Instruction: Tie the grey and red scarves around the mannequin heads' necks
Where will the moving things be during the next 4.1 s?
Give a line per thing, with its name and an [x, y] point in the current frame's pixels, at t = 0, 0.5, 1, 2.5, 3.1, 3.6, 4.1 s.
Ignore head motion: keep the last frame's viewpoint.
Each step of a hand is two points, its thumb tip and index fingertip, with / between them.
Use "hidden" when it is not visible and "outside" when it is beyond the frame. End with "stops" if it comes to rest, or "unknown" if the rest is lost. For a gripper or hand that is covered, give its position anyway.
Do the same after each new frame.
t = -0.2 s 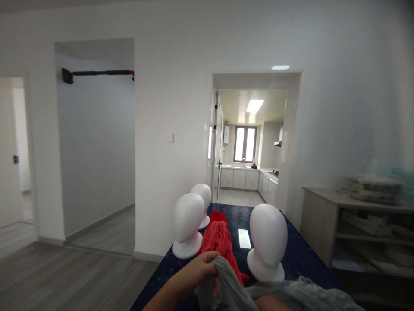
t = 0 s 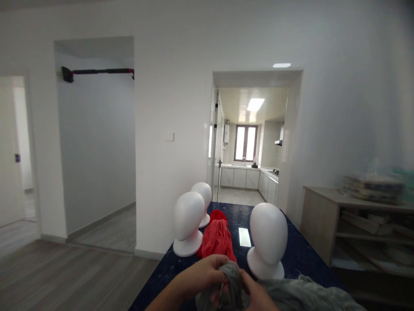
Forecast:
grey scarf: [233, 283] [237, 276] [240, 270] [237, 278] [252, 223] [222, 258] [229, 247]
left hand: [231, 284]/[236, 278] [232, 273]/[237, 259] [221, 212]/[223, 214] [205, 177]/[212, 177] [225, 211]/[225, 217] [222, 194]/[237, 184] [219, 186]/[222, 173]
right hand: outside/[222, 282] outside/[233, 287] outside [269, 268]/[272, 279] [289, 211]/[294, 217] [264, 286]/[242, 258] outside

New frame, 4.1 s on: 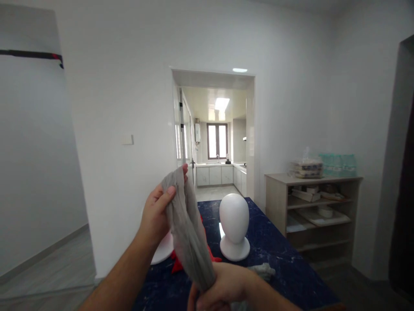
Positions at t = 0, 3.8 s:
grey scarf: [191, 238] [247, 251]
left hand: [175, 186]/[181, 173] [242, 253]/[240, 246]
right hand: outside [234, 253]/[235, 245]

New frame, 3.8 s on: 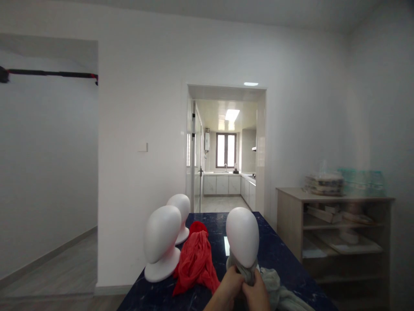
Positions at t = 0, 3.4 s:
grey scarf: [259, 278] [242, 278]
right hand: [244, 279]/[245, 268] [257, 279]/[252, 275]

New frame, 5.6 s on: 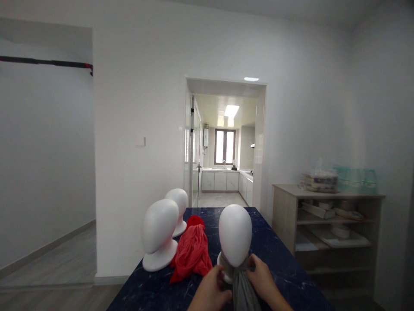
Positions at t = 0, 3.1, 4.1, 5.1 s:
grey scarf: [241, 285] [255, 224] stops
coral red scarf: [192, 253] [192, 253] [192, 252] [284, 242]
white mannequin head: [160, 233] [160, 233] [160, 234] [193, 227]
right hand: [249, 271]/[248, 269] [251, 247]/[256, 239] [204, 273]/[201, 260] [306, 193]/[306, 191]

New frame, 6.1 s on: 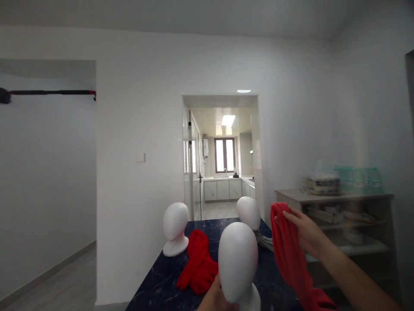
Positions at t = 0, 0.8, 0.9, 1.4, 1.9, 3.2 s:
coral red scarf: [291, 259] [279, 270] [276, 270] [279, 275] [284, 290] [256, 280]
white mannequin head: [238, 266] [219, 260] [223, 263] stops
left hand: outside/[237, 264] [223, 292]/[217, 267] [225, 297]/[220, 269] [199, 255]/[195, 236] [249, 246]/[260, 240] [245, 247]/[252, 244]
right hand: [282, 214]/[279, 208] [275, 241]/[270, 235] [273, 240]/[267, 234] [271, 249]/[259, 238] [261, 266]/[254, 243] [295, 263]/[288, 248]

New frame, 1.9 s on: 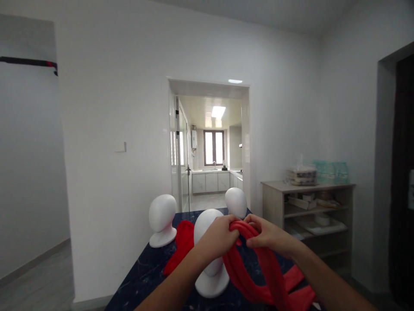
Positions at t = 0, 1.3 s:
coral red scarf: [265, 268] [242, 262]
left hand: [236, 232]/[246, 227] [232, 233]/[238, 231]
right hand: [246, 249]/[241, 230] [276, 244]/[271, 232]

